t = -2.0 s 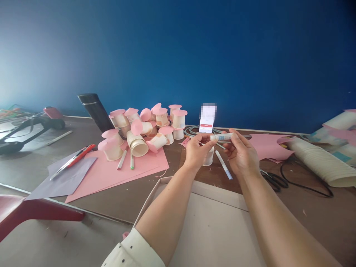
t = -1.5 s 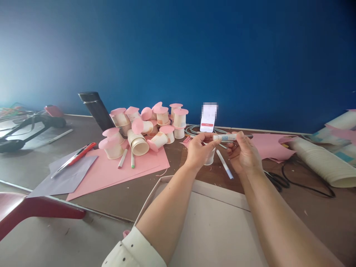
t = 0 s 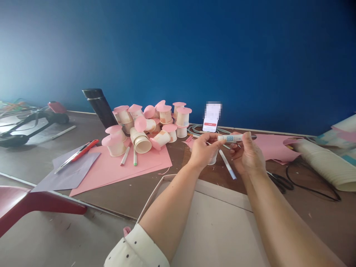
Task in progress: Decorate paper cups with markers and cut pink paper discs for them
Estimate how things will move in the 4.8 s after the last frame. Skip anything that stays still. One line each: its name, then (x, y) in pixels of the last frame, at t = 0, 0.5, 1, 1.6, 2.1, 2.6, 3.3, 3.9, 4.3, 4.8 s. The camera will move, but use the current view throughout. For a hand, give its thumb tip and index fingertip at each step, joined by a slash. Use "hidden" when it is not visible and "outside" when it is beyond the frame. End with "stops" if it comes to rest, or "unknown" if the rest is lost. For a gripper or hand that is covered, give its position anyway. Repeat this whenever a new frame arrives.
white glue stick: (231, 138) (230, 137) (230, 138) (244, 137) (231, 140) (229, 142) (229, 141) (231, 143) (227, 144) (236, 140)
left hand: (226, 139)/(222, 138) (225, 138)/(220, 138) (226, 139)/(221, 138) (227, 146)/(216, 124) (219, 160)/(209, 144) (218, 158)/(206, 148) stops
right hand: (247, 131)/(234, 134) (245, 131)/(236, 130) (246, 131)/(236, 132) (239, 132)/(234, 133) (221, 139)/(222, 143) (219, 142)/(220, 145) (220, 141)/(221, 144) (224, 139)/(225, 143) (229, 138)/(228, 142) (228, 137)/(230, 138)

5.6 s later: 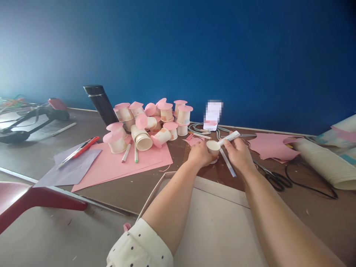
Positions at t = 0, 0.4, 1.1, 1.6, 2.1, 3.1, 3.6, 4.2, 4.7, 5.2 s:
white glue stick: (229, 138) (230, 138) (233, 138) (229, 137) (231, 138) (229, 137) (244, 141) (238, 148) (231, 150) (228, 151)
left hand: (218, 157)/(207, 145) (219, 158)/(208, 146) (219, 158)/(208, 147) (219, 157)/(208, 145) (219, 158)/(208, 146) (219, 158)/(211, 145) (215, 154)/(206, 142) (198, 129)/(195, 132) (195, 145)/(196, 143) (198, 145)/(198, 144)
right hand: (224, 139)/(225, 134) (225, 140)/(223, 141) (227, 137)/(226, 140) (224, 140)/(223, 135) (225, 140)/(227, 137) (226, 137)/(225, 134) (241, 138)/(238, 143) (234, 149)/(234, 150) (232, 148)/(233, 152) (239, 143)/(241, 141)

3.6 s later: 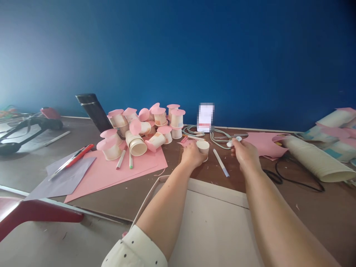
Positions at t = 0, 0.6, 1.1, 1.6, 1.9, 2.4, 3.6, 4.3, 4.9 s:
white glue stick: (234, 142) (229, 149) (223, 150) stops
pink paper disc: hidden (194, 143) (194, 143) (194, 143) (194, 143) hidden (196, 140) (207, 123) (217, 138)
left hand: (208, 156)/(199, 144) (190, 132)/(188, 135) (189, 147)/(190, 146) (192, 147)/(192, 146) (191, 147)/(191, 147) (191, 148)/(191, 148) (191, 145)/(192, 144) (194, 131)/(195, 129) (202, 139)/(206, 137)
right hand: (232, 138)/(229, 144) (226, 150)/(227, 151) (224, 148)/(226, 152) (230, 143)/(232, 141) (232, 143)/(232, 139) (231, 144)/(230, 141) (228, 145)/(226, 142) (229, 134)/(221, 138) (227, 136)/(226, 141)

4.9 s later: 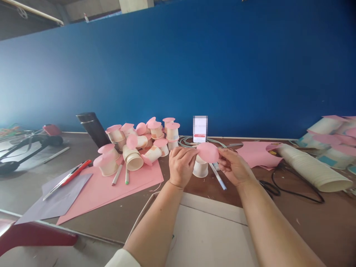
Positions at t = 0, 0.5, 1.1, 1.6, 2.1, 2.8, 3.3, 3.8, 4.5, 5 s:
pink paper disc: (207, 153) (206, 152) (202, 157) (202, 160) stops
left hand: (195, 153)/(199, 151) (190, 151)/(192, 146) (193, 153)/(192, 160) stops
right hand: (218, 149)/(219, 154) (215, 149)/(216, 155) (209, 152)/(212, 159) (209, 154)/(212, 162) (207, 156)/(211, 163) (207, 153)/(211, 161) (206, 153)/(211, 162) (204, 155)/(212, 163) stops

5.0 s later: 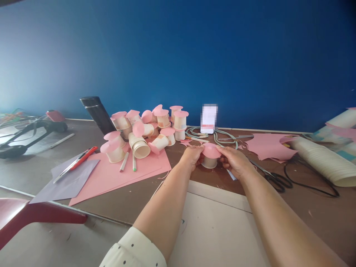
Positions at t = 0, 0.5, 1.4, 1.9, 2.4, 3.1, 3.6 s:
left hand: (206, 144)/(205, 149) (206, 144)/(205, 148) (209, 145)/(212, 146) (208, 144)/(211, 146) (208, 144)/(209, 145) stops
right hand: (214, 145)/(219, 152) (214, 146)/(220, 152) (218, 143)/(212, 145) (216, 142)/(211, 148) (213, 146)/(210, 146) (208, 152)/(210, 144) (208, 152)/(210, 143)

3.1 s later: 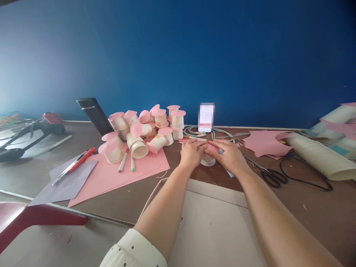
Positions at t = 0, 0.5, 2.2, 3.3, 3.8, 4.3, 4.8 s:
left hand: (206, 145)/(208, 142) (206, 145)/(207, 142) (212, 150)/(205, 142) (207, 143)/(206, 138) (206, 146)/(207, 142) (199, 141)/(199, 135) (202, 148)/(205, 145)

